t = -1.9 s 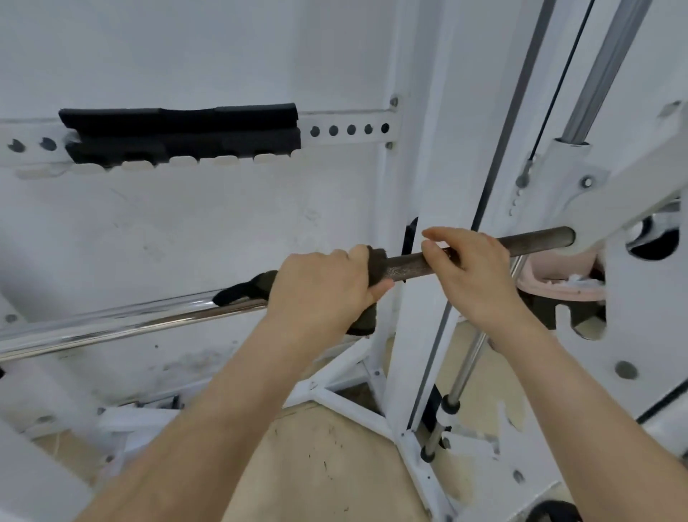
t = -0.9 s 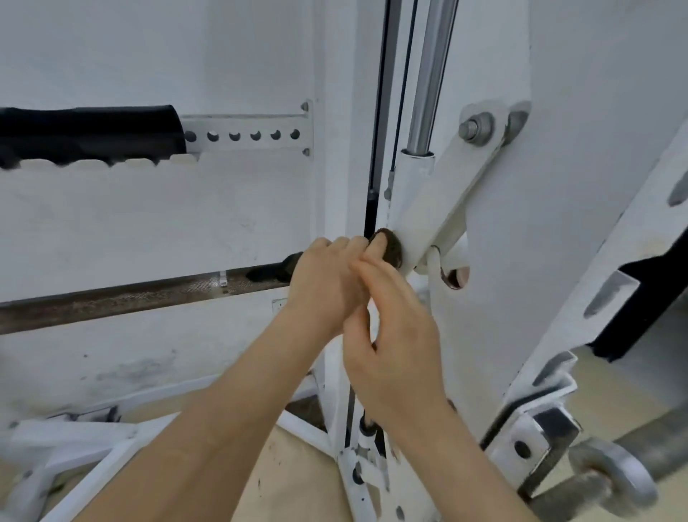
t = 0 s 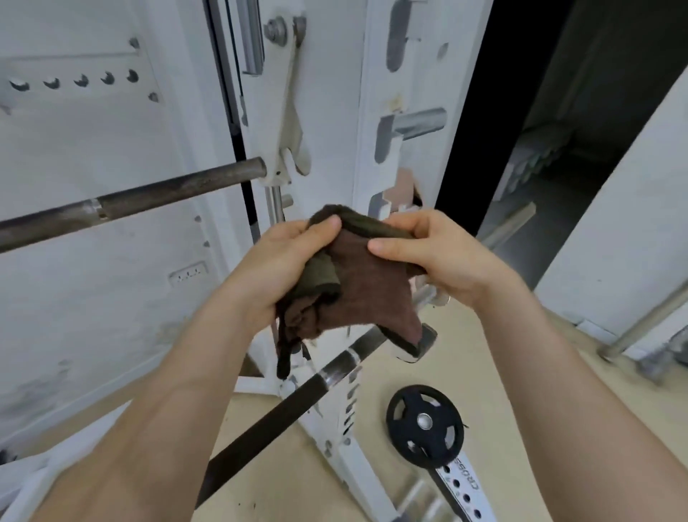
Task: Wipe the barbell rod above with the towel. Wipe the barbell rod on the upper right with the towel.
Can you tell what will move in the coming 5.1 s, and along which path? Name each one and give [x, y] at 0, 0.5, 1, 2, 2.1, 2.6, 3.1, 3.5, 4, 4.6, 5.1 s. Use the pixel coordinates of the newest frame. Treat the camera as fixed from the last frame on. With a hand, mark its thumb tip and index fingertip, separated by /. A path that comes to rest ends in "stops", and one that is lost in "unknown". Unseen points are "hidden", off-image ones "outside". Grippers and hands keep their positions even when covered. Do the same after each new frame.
brown and olive towel: [355, 285] [513, 199] [417, 73] [403, 128] [403, 128] [420, 118] [388, 142] [380, 154] [338, 152] [358, 144] [376, 119]
left hand: [342, 222]/[356, 240] [461, 172]/[475, 139] [393, 123]/[371, 84] [346, 116]/[341, 116] [350, 110]/[339, 105] [372, 150]/[361, 120] [357, 163]/[342, 115] [347, 165]/[329, 116] [333, 140]/[337, 137] [332, 156]/[337, 153] [332, 151]/[336, 144]
right hand: [369, 246]/[360, 246] [501, 125]/[485, 149] [438, 37]/[434, 34] [363, 118]/[357, 109] [360, 127]/[345, 130] [369, 116]/[377, 134] [385, 150]/[382, 129] [358, 163]/[348, 151] [306, 118]/[321, 140] [319, 98]/[338, 121] [341, 119]/[337, 135]

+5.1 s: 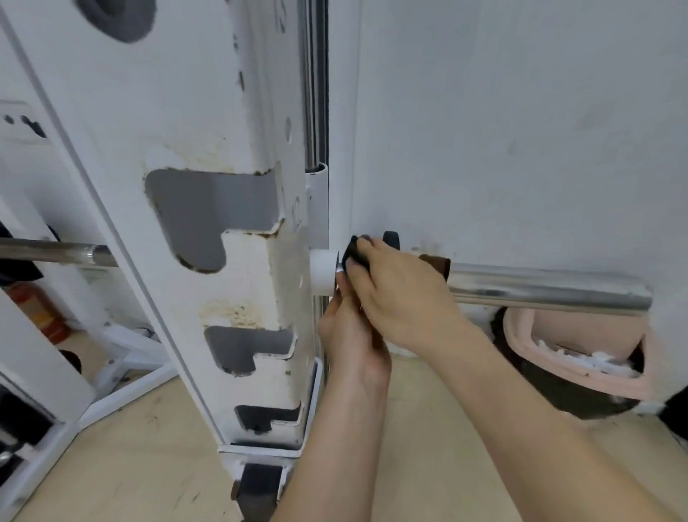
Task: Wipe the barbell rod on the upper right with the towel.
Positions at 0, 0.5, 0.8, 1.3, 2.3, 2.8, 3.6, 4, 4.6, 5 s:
brown and olive towel: [430, 265] [422, 269] [377, 251] [409, 258] [403, 308] [453, 284] [536, 295] [505, 286] [613, 273] [466, 300]
left hand: [351, 278]/[368, 270] [361, 299]/[367, 285] [359, 277]/[363, 272] [350, 290]/[358, 276] [357, 274]/[365, 275] [386, 322]/[381, 286] [396, 313]/[400, 258] [398, 291]/[401, 267] [402, 292]/[407, 267] [412, 294]/[413, 264]
right hand: [355, 251]/[361, 263] [349, 264]/[345, 247] [379, 217]/[389, 253] [343, 266]/[339, 248] [374, 299]/[378, 268] [375, 283]/[376, 256] [528, 304]/[537, 272] [437, 293]/[437, 267] [649, 280]/[623, 266] [504, 270]/[473, 271]

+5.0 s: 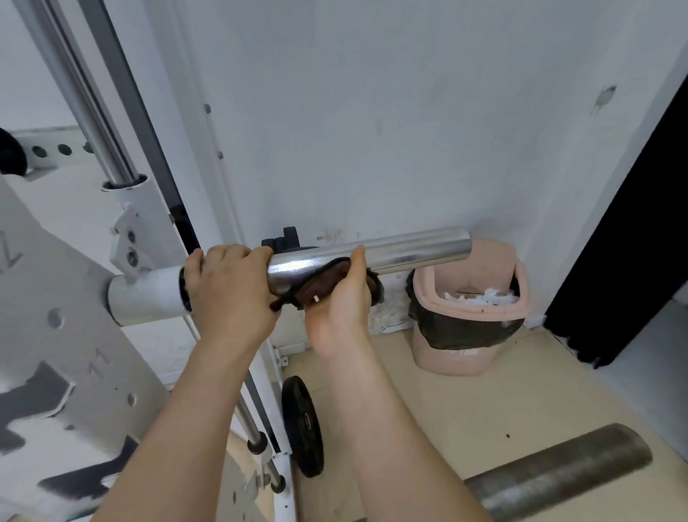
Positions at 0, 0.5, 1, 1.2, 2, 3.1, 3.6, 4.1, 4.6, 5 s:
brown and olive towel: [328, 282] [308, 303] [355, 236] [296, 270] [346, 259] [432, 262] [263, 296] [225, 258] [315, 284] [419, 241]
left hand: [278, 290]/[273, 260] [269, 289]/[274, 272] [231, 264]/[254, 230] [228, 269]/[235, 252] [220, 282]/[228, 258] [217, 272]/[220, 257] [213, 279]/[212, 243] [181, 273]/[184, 239] [215, 281]/[226, 259] [223, 283]/[235, 266]
right hand: [354, 247]/[328, 254] [314, 255]/[300, 265] [284, 300]/[302, 244] [308, 218]/[314, 239] [273, 292]/[253, 251] [422, 259]/[452, 218] [259, 305]/[245, 280] [194, 273]/[187, 274] [304, 260]/[324, 267] [459, 220]/[443, 226]

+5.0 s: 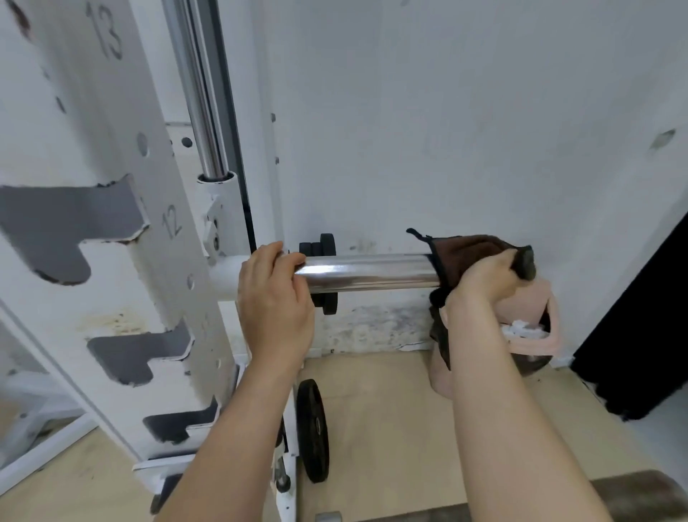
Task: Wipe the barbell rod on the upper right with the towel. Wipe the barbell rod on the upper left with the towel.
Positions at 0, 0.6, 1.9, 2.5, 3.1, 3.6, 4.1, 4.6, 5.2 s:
brown and olive towel: [468, 260] [358, 272] [331, 332] hidden hidden hidden hidden hidden outside
left hand: [288, 276]/[298, 262] [282, 285]/[293, 247] [337, 363]/[338, 297] unknown
right hand: [512, 245]/[493, 249] [390, 238]/[364, 251] [327, 331]/[321, 326] unknown

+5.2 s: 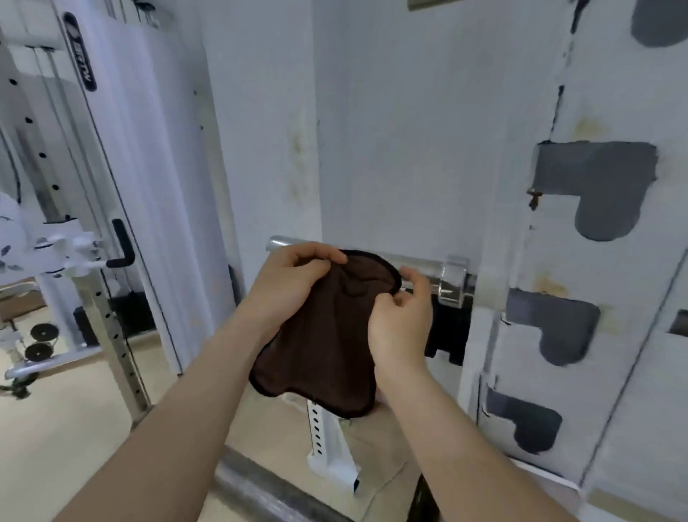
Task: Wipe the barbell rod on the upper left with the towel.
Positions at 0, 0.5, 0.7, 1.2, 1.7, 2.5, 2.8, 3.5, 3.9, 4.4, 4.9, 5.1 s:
brown and olive towel: [328, 334] [394, 291] [403, 299] [393, 296] [465, 302] [418, 270] [439, 293] [434, 277] [388, 305] [402, 265] [397, 263] [425, 263]
left hand: [326, 267]/[349, 261] [400, 253]/[404, 242] [424, 313]/[441, 268] [431, 295]/[431, 283] [488, 285]/[483, 269] [451, 311]/[483, 278] [415, 291]/[444, 253] [370, 292]/[386, 243] [357, 273]/[374, 262] [397, 240]/[413, 247] [374, 230]/[377, 208] [418, 284]/[426, 259]
right hand: [389, 298]/[397, 265] [428, 274]/[447, 229] [446, 288]/[457, 264] [453, 293]/[451, 269] [423, 316]/[442, 295] [450, 308]/[442, 287] [455, 312]/[457, 302] [448, 257]/[454, 267] [401, 293]/[396, 302] [391, 248]/[399, 241] [404, 265]/[449, 231] [453, 254]/[474, 208]

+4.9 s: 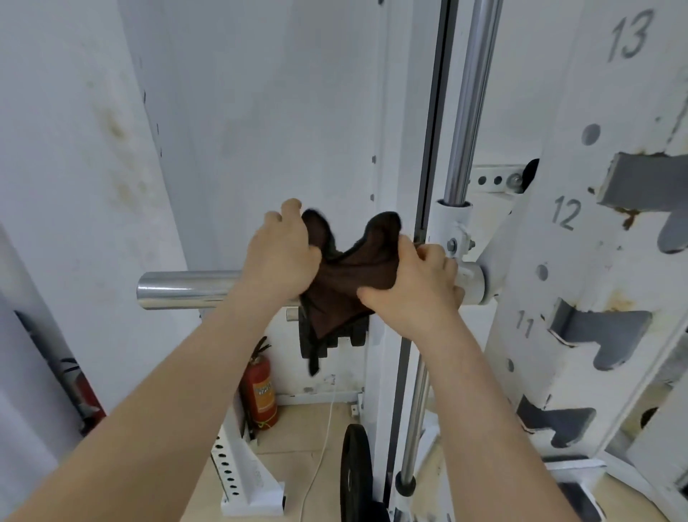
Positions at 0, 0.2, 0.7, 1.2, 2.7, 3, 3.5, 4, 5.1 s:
brown and olive towel: [344, 280] [380, 274] [277, 285] [185, 294] [349, 293] [314, 298] [289, 299] [203, 295] [286, 303]
left hand: [306, 244]/[300, 216] [379, 299]/[374, 268] [286, 295]/[280, 273] [171, 262]/[172, 292] [337, 303]/[328, 280] [367, 303]/[367, 287] [321, 298]/[321, 267] [216, 295]/[203, 286] [347, 316]/[335, 297]
right hand: [360, 283]/[394, 234] [411, 260]/[421, 208] [375, 261]/[359, 228] [318, 252]/[329, 279] [395, 301]/[395, 237] [397, 304]/[394, 265] [401, 305]/[395, 262] [402, 308]/[397, 257] [393, 300]/[395, 251]

